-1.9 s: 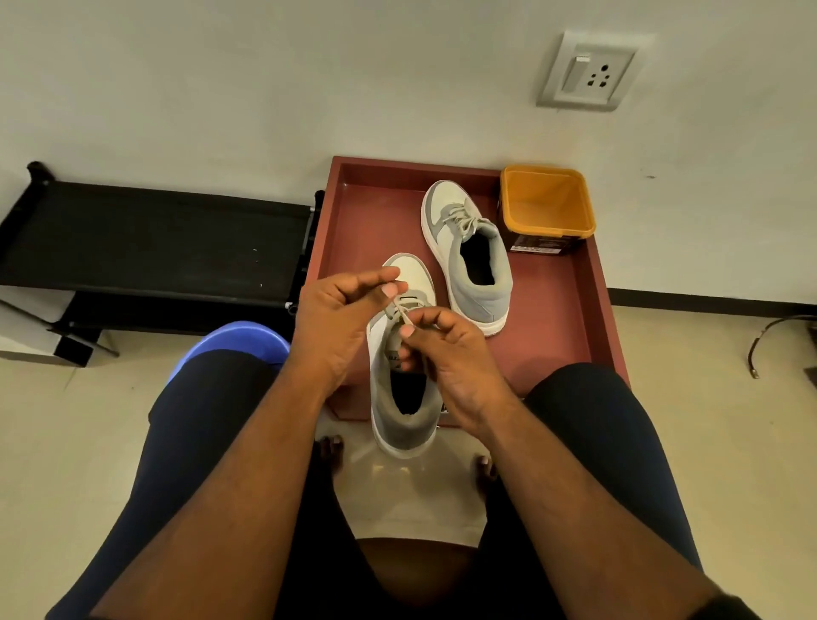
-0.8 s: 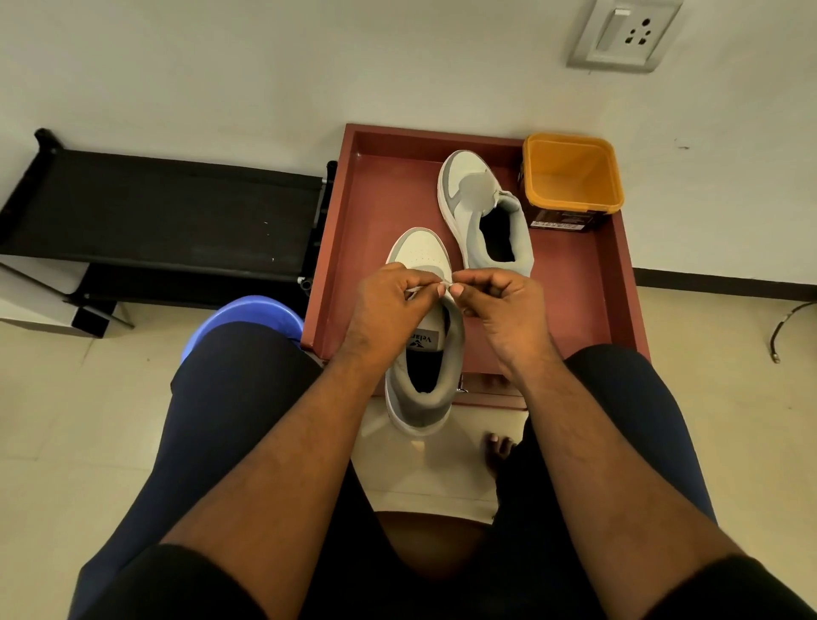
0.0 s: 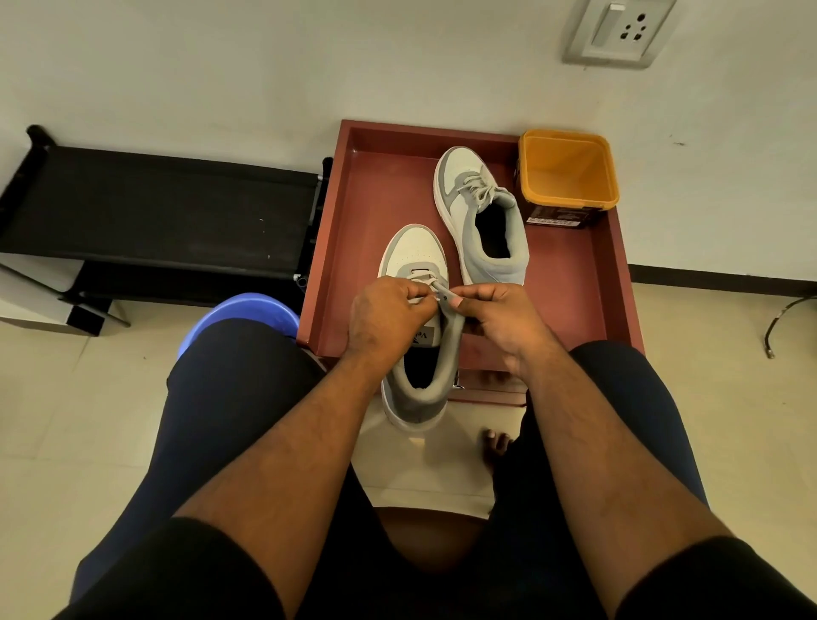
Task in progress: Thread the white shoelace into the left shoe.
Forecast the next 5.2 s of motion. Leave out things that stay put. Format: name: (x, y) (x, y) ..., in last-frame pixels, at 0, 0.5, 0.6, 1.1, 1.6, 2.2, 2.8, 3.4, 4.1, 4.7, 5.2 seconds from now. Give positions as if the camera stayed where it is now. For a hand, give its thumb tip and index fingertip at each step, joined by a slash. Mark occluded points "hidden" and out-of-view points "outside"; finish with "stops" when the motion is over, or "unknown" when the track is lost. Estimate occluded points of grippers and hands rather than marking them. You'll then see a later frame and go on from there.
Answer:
white shoelace: (434, 286) (433, 285) (433, 285) (450, 297) (453, 298) (429, 289) (445, 300) (425, 296) (414, 289) (417, 297) (418, 301)
left hand: (432, 291)/(435, 287) (436, 293)/(440, 287) (436, 294)/(436, 284) (432, 298)/(443, 279) (436, 297)/(439, 280) (396, 275)/(399, 250) (446, 330)/(446, 331) (408, 309)/(404, 316) (406, 303)/(413, 308) (401, 307)/(412, 307) (401, 294)/(409, 299)
right hand: (450, 302)/(445, 295) (452, 296)/(440, 298) (447, 298)/(442, 299) (525, 241)/(519, 248) (492, 282)/(496, 291) (467, 297)/(463, 288) (496, 258)/(505, 240) (440, 311)/(438, 270) (425, 297)/(418, 282) (421, 303)/(414, 293) (421, 306)/(416, 282)

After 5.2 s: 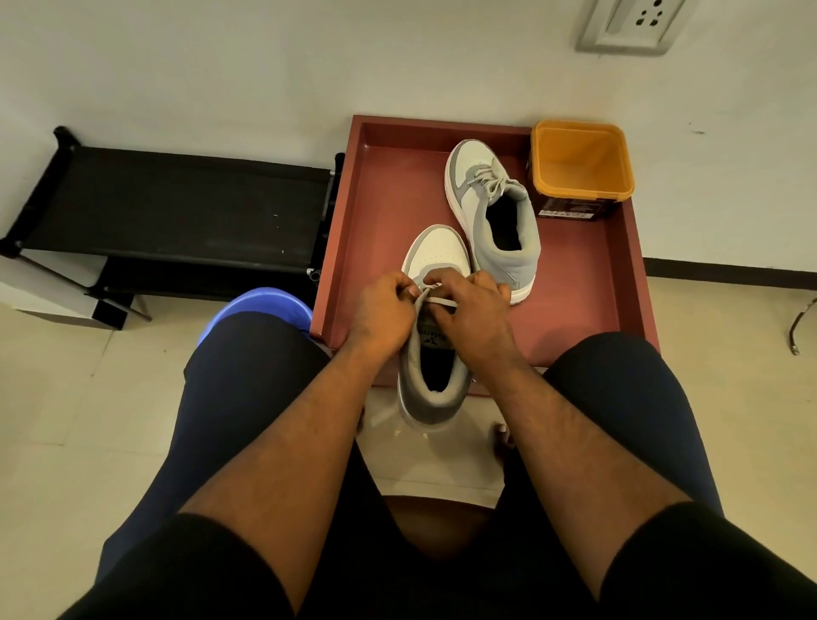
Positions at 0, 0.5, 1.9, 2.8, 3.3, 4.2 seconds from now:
white shoelace: (429, 293) (430, 292) (435, 284) (462, 285) (456, 288) (453, 283)
left hand: (412, 286)/(419, 291) (329, 248)/(320, 221) (388, 260)/(388, 257) (466, 289)/(467, 268) (454, 279)/(459, 272) (464, 303)/(461, 293)
right hand: (432, 298)/(426, 274) (447, 304)/(462, 265) (466, 286)/(465, 292) (472, 280)/(477, 274) (481, 283)/(483, 281) (476, 306)/(471, 306)

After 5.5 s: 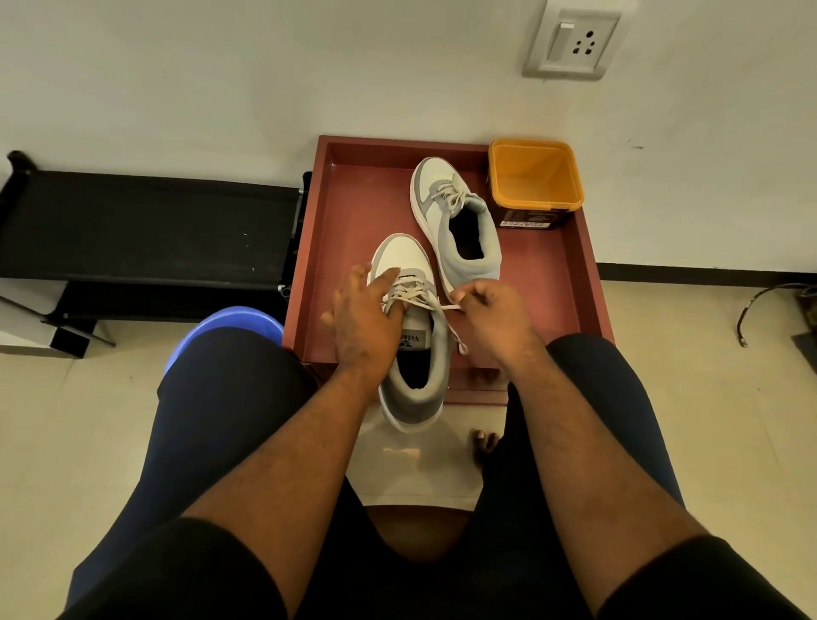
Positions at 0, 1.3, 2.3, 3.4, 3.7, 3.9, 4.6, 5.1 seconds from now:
white and grey sneaker: (411, 334) (396, 328) (393, 332) stops
white shoelace: (419, 295) (400, 288) (394, 292) (392, 295) (392, 295) (390, 296) (384, 296) (394, 296)
left hand: (403, 299)/(394, 265) (384, 312)/(387, 272) (373, 289)/(377, 299) (382, 320)/(384, 311) (372, 309)/(382, 313) (359, 310)/(373, 313) (345, 292)/(339, 263) (379, 320)/(376, 318)
right hand: (461, 290)/(448, 294) (446, 319)/(447, 320) (398, 306)/(398, 289) (384, 311)/(386, 314) (384, 307)/(391, 315) (396, 309)/(392, 306) (409, 310)/(415, 292) (455, 293)/(448, 298)

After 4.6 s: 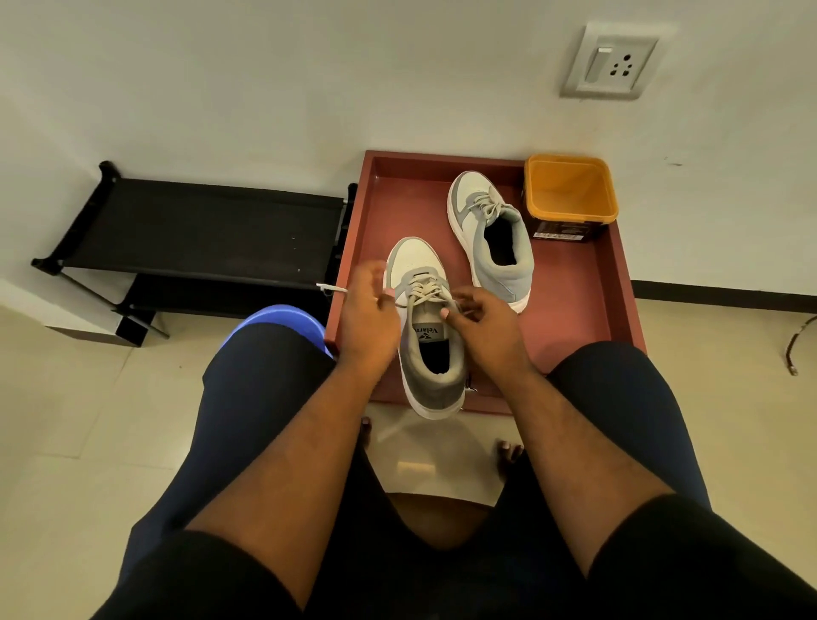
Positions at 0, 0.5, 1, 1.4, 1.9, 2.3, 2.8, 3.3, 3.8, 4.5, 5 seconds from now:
white shoelace: (423, 293) (431, 295) (426, 301) (428, 297) (428, 297) (428, 297) (428, 297) (450, 291) (453, 298) (464, 307) (464, 303)
left hand: (386, 289)/(382, 263) (415, 317)/(412, 316) (375, 301)/(378, 305) (425, 328)/(400, 268) (416, 309)/(412, 266) (415, 317)/(400, 280) (422, 329)/(406, 271) (438, 297)/(451, 288) (435, 293)/(446, 288) (443, 303)/(465, 277) (445, 304)/(460, 282)
right hand: (443, 310)/(449, 294) (487, 297)/(481, 301) (453, 318)/(460, 281) (449, 316)/(438, 289) (458, 304)/(454, 301) (437, 336)/(445, 298) (437, 321)/(443, 322) (463, 285)/(456, 280) (477, 315)/(473, 320) (463, 316)/(463, 291) (469, 322)/(459, 295)

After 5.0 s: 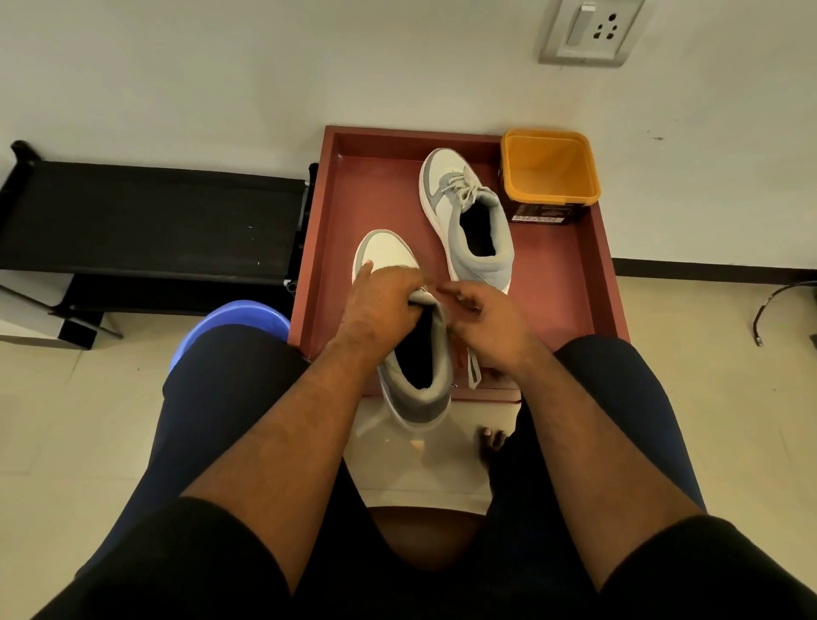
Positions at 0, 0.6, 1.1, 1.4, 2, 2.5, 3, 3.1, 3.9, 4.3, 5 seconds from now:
white shoelace: (442, 300) (369, 320) (384, 292) (382, 298) (400, 283) (384, 294) (406, 297) (410, 295) (414, 301) (416, 303) (415, 296)
left hand: (420, 301)/(436, 275) (356, 325)/(363, 326) (374, 309)/(382, 300) (359, 308)/(366, 304) (392, 294)/(392, 295) (383, 297)/(389, 310) (389, 302)/(389, 307) (389, 300)/(388, 305) (388, 271)/(393, 278) (415, 193)/(433, 193) (427, 174)/(435, 166)
right hand: (447, 320)/(435, 291) (409, 304)/(387, 289) (413, 298)/(394, 286) (411, 299)/(397, 284) (420, 304)/(418, 289) (409, 286)/(414, 293) (459, 279)/(454, 290) (475, 330)/(460, 318) (462, 262)/(466, 242) (445, 209)/(432, 181) (453, 153)/(470, 107)

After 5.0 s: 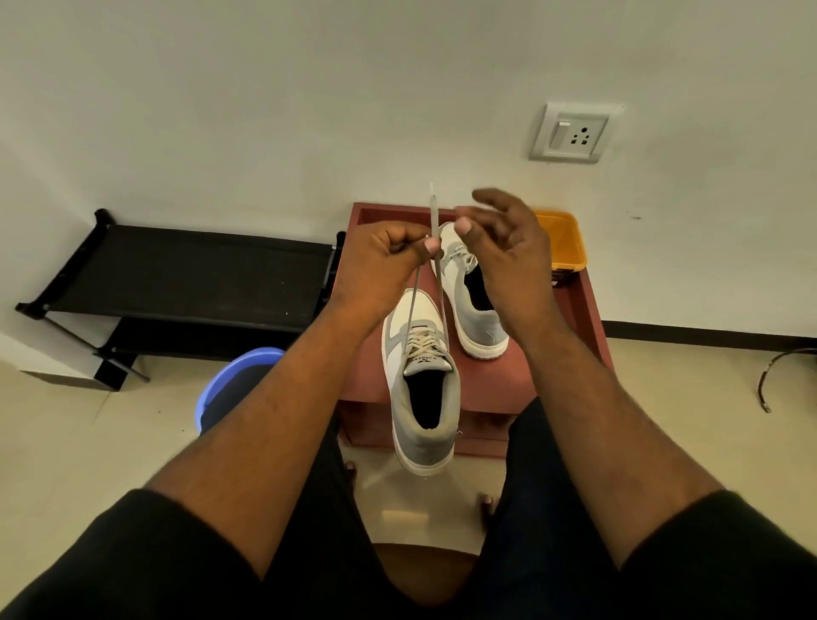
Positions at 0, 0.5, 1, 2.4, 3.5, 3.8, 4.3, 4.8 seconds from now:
white shoelace: (424, 335) (419, 328) (425, 335) (426, 336) (426, 330) (426, 328) (429, 318) (433, 315)
left hand: (435, 243)/(441, 237) (425, 221)/(432, 224) (414, 344)/(422, 326) (399, 333)/(389, 373) (421, 269)/(428, 274) (430, 260)/(435, 258) (439, 271)/(438, 272) (428, 287)/(423, 278)
right hand: (455, 228)/(468, 197) (424, 311)/(405, 304) (411, 290)/(418, 287) (455, 328)/(466, 353) (440, 273)/(432, 278) (441, 263)/(433, 262) (443, 254)/(441, 241) (439, 297)/(433, 303)

